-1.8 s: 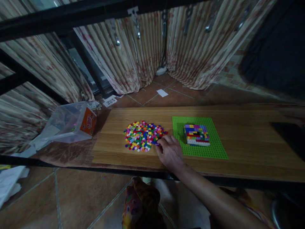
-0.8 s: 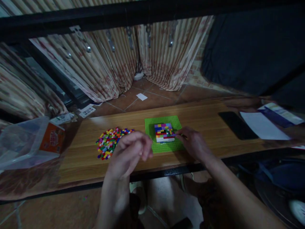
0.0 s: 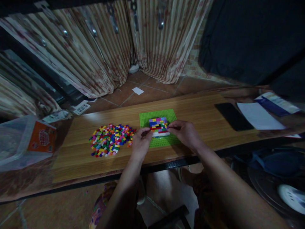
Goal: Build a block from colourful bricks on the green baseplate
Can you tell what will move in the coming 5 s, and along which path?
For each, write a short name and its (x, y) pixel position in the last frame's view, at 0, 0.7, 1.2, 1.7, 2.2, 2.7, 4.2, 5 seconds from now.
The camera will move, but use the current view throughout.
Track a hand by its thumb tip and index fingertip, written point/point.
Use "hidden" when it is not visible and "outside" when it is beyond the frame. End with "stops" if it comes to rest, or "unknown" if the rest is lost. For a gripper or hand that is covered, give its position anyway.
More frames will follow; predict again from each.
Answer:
small dark brick: hidden hidden hidden hidden hidden hidden (139, 136) (150, 137)
left hand: (152, 132)/(151, 129) (153, 133)/(152, 130) (135, 130)/(135, 128) (121, 145)/(126, 140) (125, 144)/(126, 137) (128, 143)/(129, 138) (140, 139)/(140, 133) (151, 136)/(151, 137)
right hand: (168, 129)/(168, 129) (165, 125)/(167, 128) (174, 117)/(174, 125) (158, 131)/(158, 134) (140, 149)/(137, 151) (139, 149)/(136, 151) (144, 141)/(138, 137) (152, 139)/(148, 138)

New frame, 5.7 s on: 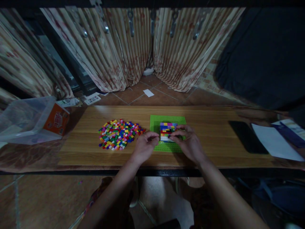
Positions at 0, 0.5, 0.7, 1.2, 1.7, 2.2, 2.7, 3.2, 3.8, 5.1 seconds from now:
small teal-green brick: hidden hidden hidden hidden hidden (146, 131) (162, 141) (173, 137) (169, 138) (173, 137)
left hand: (159, 139)/(160, 137) (159, 140)/(161, 139) (157, 140)/(159, 139) (128, 137)/(132, 134) (134, 135)/(134, 133) (147, 135)/(148, 131) (165, 143)/(162, 144) (162, 142)/(164, 143) (166, 146)/(169, 138) (172, 151)/(171, 137)
right hand: (170, 137)/(170, 136) (170, 136)/(170, 137) (169, 135)/(170, 137) (175, 132)/(174, 132) (173, 134)/(172, 133) (170, 135)/(167, 134) (164, 146)/(159, 144) (175, 138)/(174, 137) (171, 137)/(171, 136) (177, 132)/(177, 128)

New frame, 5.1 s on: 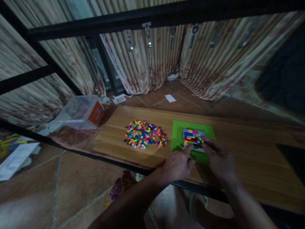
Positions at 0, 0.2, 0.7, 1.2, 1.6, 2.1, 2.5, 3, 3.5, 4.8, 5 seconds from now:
small yellow brick: hidden hidden hidden hidden hidden (167, 136) (183, 144) hidden hidden (197, 144) (198, 144)
left hand: (193, 162)/(193, 146) (190, 158)/(191, 146) (144, 131)/(147, 126) (146, 133)/(149, 130) (145, 133)/(147, 132) (167, 136)/(167, 131) (184, 146)/(185, 138) (165, 137)/(165, 130) (160, 138)/(159, 132) (191, 158)/(193, 145) (193, 159)/(194, 145)
right hand: (202, 143)/(201, 139) (201, 144)/(201, 140) (201, 143)/(201, 140) (202, 142)/(200, 140) (202, 142)/(201, 140) (194, 144)/(190, 141) (186, 146)/(183, 144) (171, 144)/(170, 144) (164, 142)/(160, 139) (199, 146)/(195, 143) (201, 146)/(197, 143)

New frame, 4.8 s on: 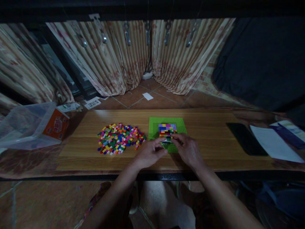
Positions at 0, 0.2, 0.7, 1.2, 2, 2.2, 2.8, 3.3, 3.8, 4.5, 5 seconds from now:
small red brick: hidden hidden hidden hidden hidden hidden hidden hidden (162, 134) (176, 136) (174, 136)
left hand: (167, 152)/(168, 139) (168, 153)/(169, 139) (169, 153)/(169, 138) (171, 155)/(170, 139) (132, 135)/(136, 134) (121, 137)/(125, 132) (126, 133)/(128, 132) (128, 132)/(129, 130) (159, 140)/(161, 136) (158, 139)/(158, 130) (160, 141)/(160, 132)
right hand: (173, 139)/(170, 137) (174, 139)/(171, 136) (177, 133)/(178, 131) (172, 134)/(178, 128) (175, 133)/(179, 128) (174, 134)/(177, 129) (173, 136)/(173, 133) (173, 135)/(173, 132) (166, 138)/(164, 135) (178, 136)/(177, 137) (174, 136)/(173, 138)

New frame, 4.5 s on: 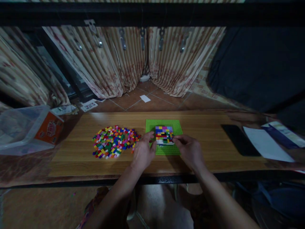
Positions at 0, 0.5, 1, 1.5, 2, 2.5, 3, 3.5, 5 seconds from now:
small green brick: hidden hidden hidden hidden hidden hidden (154, 142) (158, 144) (172, 137)
left hand: (155, 142)/(155, 133) (157, 144)/(157, 134) (157, 144)/(157, 134) (158, 145)/(158, 135) (130, 137)/(129, 133) (122, 140)/(121, 136) (156, 145)/(156, 141) (161, 144)/(158, 143) (144, 138)/(144, 136)
right hand: (174, 138)/(173, 139) (171, 138)/(170, 140) (173, 136)/(176, 136) (170, 137)/(173, 138) (173, 136)/(174, 136) (173, 136)/(174, 136) (158, 144)/(156, 138) (159, 145)/(157, 143) (173, 140)/(173, 138)

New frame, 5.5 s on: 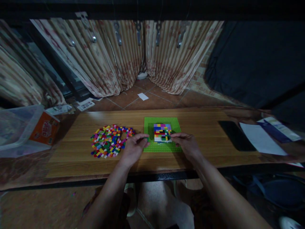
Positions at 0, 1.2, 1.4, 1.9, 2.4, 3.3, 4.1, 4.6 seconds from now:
small green brick: (170, 136) (151, 140) (146, 143) hidden hidden hidden hidden hidden
small white brick: hidden hidden hidden hidden hidden (142, 140) (172, 138) (170, 136)
left hand: (148, 139)/(150, 137) (153, 143)/(152, 141) (146, 143)/(147, 142) (119, 141)/(124, 138) (110, 139)/(117, 139) (142, 141)/(143, 141) (155, 144)/(157, 144) (155, 145)/(157, 139)
right hand: (171, 137)/(171, 136) (150, 143)/(150, 143) (147, 145)/(147, 144) (127, 137)/(123, 138) (122, 131)/(120, 132) (141, 142)/(141, 138) (172, 140)/(171, 138) (170, 139)/(171, 137)

